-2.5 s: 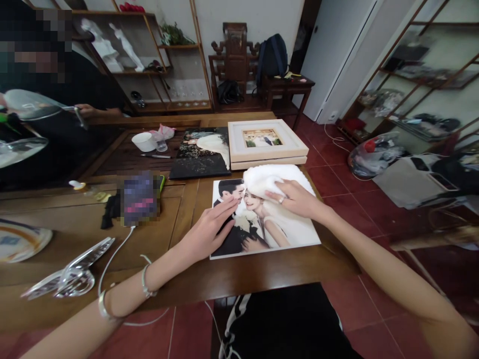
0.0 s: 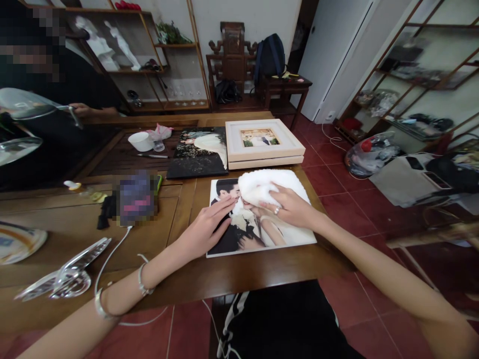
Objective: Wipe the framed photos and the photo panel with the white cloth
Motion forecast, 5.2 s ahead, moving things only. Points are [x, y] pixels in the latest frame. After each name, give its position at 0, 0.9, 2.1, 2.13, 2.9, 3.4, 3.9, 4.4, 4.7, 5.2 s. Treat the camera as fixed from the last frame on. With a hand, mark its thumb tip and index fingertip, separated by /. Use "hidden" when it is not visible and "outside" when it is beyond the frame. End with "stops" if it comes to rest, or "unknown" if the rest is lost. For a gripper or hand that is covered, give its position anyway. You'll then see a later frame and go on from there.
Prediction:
fluffy white cloth: [272, 190] [270, 224] [302, 216] [304, 215] [271, 248] [296, 208] [229, 185] [278, 179] [285, 189] [296, 235]
right hand: [261, 205]/[266, 209] [263, 254]/[261, 255] [293, 241]/[297, 250] [293, 236]/[295, 246] [267, 293]/[263, 295] [286, 220]/[301, 237] [214, 190]/[223, 199] [272, 183]/[280, 192] [279, 202]/[296, 210] [305, 262]/[308, 265]

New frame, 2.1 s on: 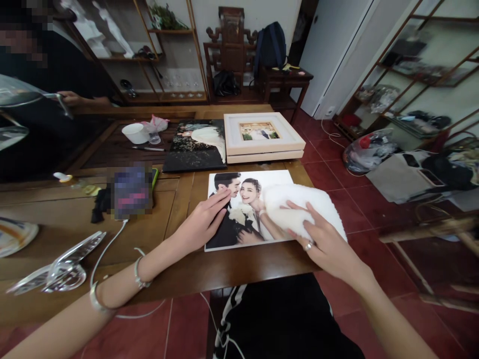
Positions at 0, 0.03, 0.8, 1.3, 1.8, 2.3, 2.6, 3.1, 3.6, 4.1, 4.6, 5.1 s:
fluffy white cloth: [302, 210] [303, 209] [271, 242] [296, 203] [228, 179] [279, 173] [285, 183] [296, 229] [284, 174] [299, 224] [284, 195] [279, 176]
right hand: [292, 235]/[296, 244] [292, 231]/[294, 240] [266, 285]/[261, 288] [286, 214]/[301, 231] [213, 183]/[222, 193] [272, 177]/[280, 187] [279, 197]/[295, 204] [304, 256]/[306, 258] [284, 171]/[284, 179] [302, 256]/[310, 263] [280, 211]/[289, 218] [270, 184]/[286, 193]

